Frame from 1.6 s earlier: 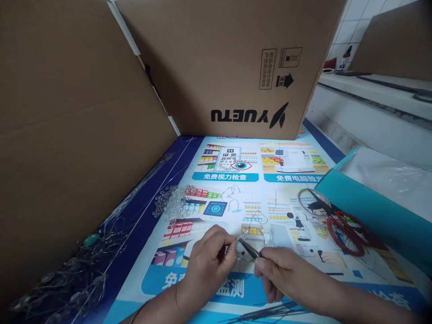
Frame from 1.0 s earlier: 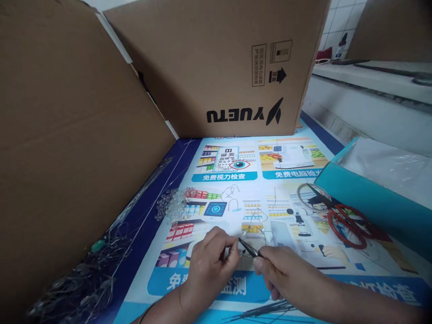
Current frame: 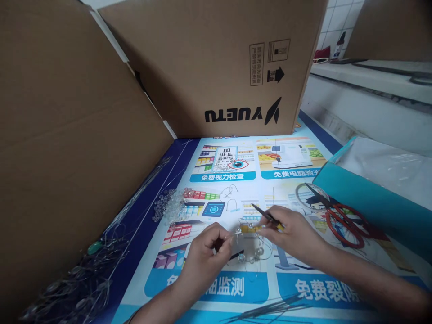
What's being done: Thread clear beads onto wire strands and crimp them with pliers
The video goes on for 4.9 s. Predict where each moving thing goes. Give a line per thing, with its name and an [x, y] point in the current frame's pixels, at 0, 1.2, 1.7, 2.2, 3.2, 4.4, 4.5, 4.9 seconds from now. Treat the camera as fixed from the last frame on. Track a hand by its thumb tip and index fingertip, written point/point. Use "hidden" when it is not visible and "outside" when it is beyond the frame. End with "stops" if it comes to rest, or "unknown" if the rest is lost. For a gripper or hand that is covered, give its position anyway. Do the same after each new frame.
pliers with yellow and black handles: [267, 216] [247, 227] [248, 226] [251, 228] [252, 225] [254, 245] [254, 247] [254, 249]
wire strand with clear beads: [248, 247] [251, 256] [252, 259] [252, 257] [254, 256] [250, 253] stops
right hand: [262, 230]/[264, 227] [246, 237]/[251, 239] [247, 234]/[251, 238] [247, 235]/[257, 239] [248, 233]/[256, 237] [260, 250]/[272, 267] [260, 252]/[268, 269] [259, 252]/[264, 269]

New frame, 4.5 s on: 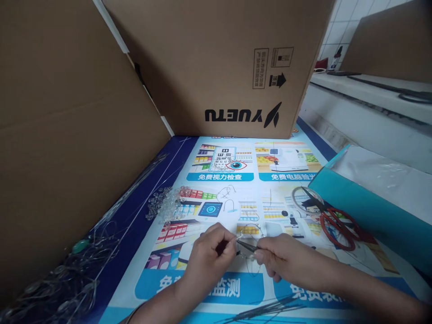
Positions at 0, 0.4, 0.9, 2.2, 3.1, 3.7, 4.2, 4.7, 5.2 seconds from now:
pliers with yellow and black handles: [251, 248] [251, 249] [254, 249] [253, 253] [269, 220] [258, 223] [260, 225] [267, 229] [267, 223]
wire strand with clear beads: [247, 254] [246, 255] [249, 259] [246, 256] [251, 254] [252, 256] [251, 257] [255, 261] [250, 257]
left hand: [231, 239]/[232, 248] [231, 240]/[232, 249] [235, 243]/[236, 253] [232, 247]/[229, 255] [230, 241]/[228, 251] [233, 243]/[230, 257] [232, 243]/[227, 258] [237, 241]/[235, 253] [230, 235]/[226, 250]
right hand: [258, 253]/[265, 269] [257, 253]/[260, 269] [261, 254]/[266, 271] [259, 262]/[264, 262] [268, 236]/[271, 232] [257, 233]/[252, 231] [256, 237]/[255, 236] [261, 243]/[261, 241] [264, 234]/[264, 234]

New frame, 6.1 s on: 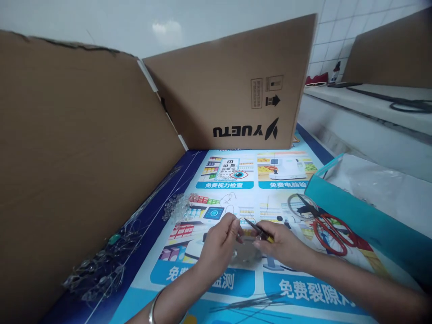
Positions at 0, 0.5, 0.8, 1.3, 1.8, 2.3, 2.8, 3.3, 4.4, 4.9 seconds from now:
pliers with yellow and black handles: [259, 230] [265, 231] [265, 234] [265, 239] [267, 239] [265, 236] [262, 238] [263, 237] [263, 240] [264, 243]
wire strand with clear beads: [247, 252] [251, 248] [249, 236] [249, 245] [250, 249] [254, 245] [253, 251] [254, 252] [253, 254] [254, 257]
left hand: [239, 221]/[241, 233] [246, 220]/[245, 228] [244, 220]/[242, 229] [250, 228]/[249, 236] [257, 232]/[254, 235] [254, 240]/[251, 238] [253, 242]/[250, 244] [252, 242]/[249, 244] [249, 243]/[249, 247] [250, 246]/[251, 251]
right hand: [259, 244]/[256, 241] [272, 238]/[266, 231] [276, 240]/[274, 235] [273, 246]/[273, 240] [270, 246]/[272, 242] [269, 242]/[267, 238] [268, 240]/[264, 233] [269, 240]/[264, 233] [271, 243]/[266, 235] [271, 243]/[266, 237]

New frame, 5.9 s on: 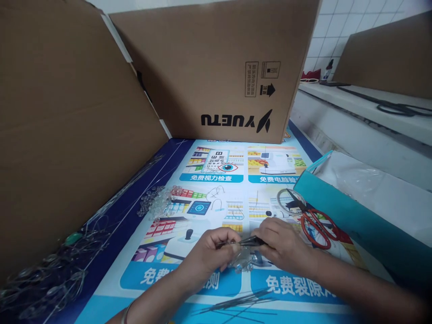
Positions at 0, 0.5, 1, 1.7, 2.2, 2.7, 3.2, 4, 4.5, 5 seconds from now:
left hand: [240, 245]/[238, 250] [241, 247]/[237, 253] [237, 250]/[238, 254] [239, 245]/[238, 250] [238, 245]/[239, 251] [236, 249]/[237, 253] [239, 245]/[239, 250] [235, 233]/[235, 241] [233, 228]/[232, 237] [233, 228]/[237, 236]

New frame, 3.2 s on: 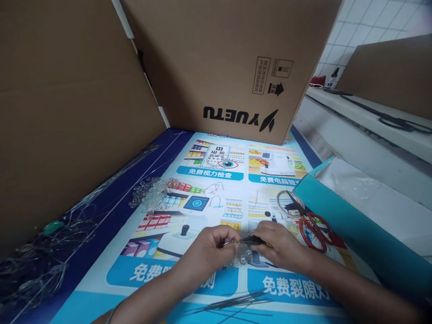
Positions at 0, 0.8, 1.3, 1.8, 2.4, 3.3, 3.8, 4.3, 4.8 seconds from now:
pliers with yellow and black handles: [254, 240] [254, 234] [258, 239] [251, 240] [256, 238] [260, 231] [261, 225] stops
wire strand with clear beads: [242, 254] [238, 252] [239, 255] [241, 258] [248, 261] [249, 266] stops
left hand: [241, 245]/[240, 250] [237, 232]/[236, 241] [234, 227]/[232, 236] [235, 227]/[238, 236] [241, 238]/[246, 241] [246, 245]/[253, 245] stops
right hand: [254, 248]/[253, 243] [255, 241]/[254, 236] [251, 251]/[253, 239] [254, 252]/[247, 241] [253, 249]/[248, 245] [254, 238]/[254, 241] [257, 235]/[256, 238] stops

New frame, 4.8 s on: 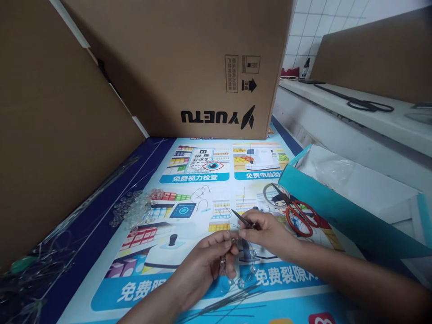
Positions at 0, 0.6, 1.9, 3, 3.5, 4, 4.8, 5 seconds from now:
pliers with yellow and black handles: [246, 222] [243, 228] [242, 222] [241, 222] [237, 236] [239, 229] [239, 233] [236, 232]
left hand: [233, 240]/[240, 240] [232, 236]/[231, 237] [227, 237]/[228, 232] [226, 238]/[231, 241] [226, 242]/[233, 238] [226, 240]/[227, 243] stops
right hand: [242, 232]/[242, 233] [240, 238]/[243, 241] [243, 234]/[236, 234] [243, 229]/[237, 227] [246, 239]/[236, 241] [242, 236]/[238, 234] [239, 240]/[236, 234] [239, 241]/[237, 234]

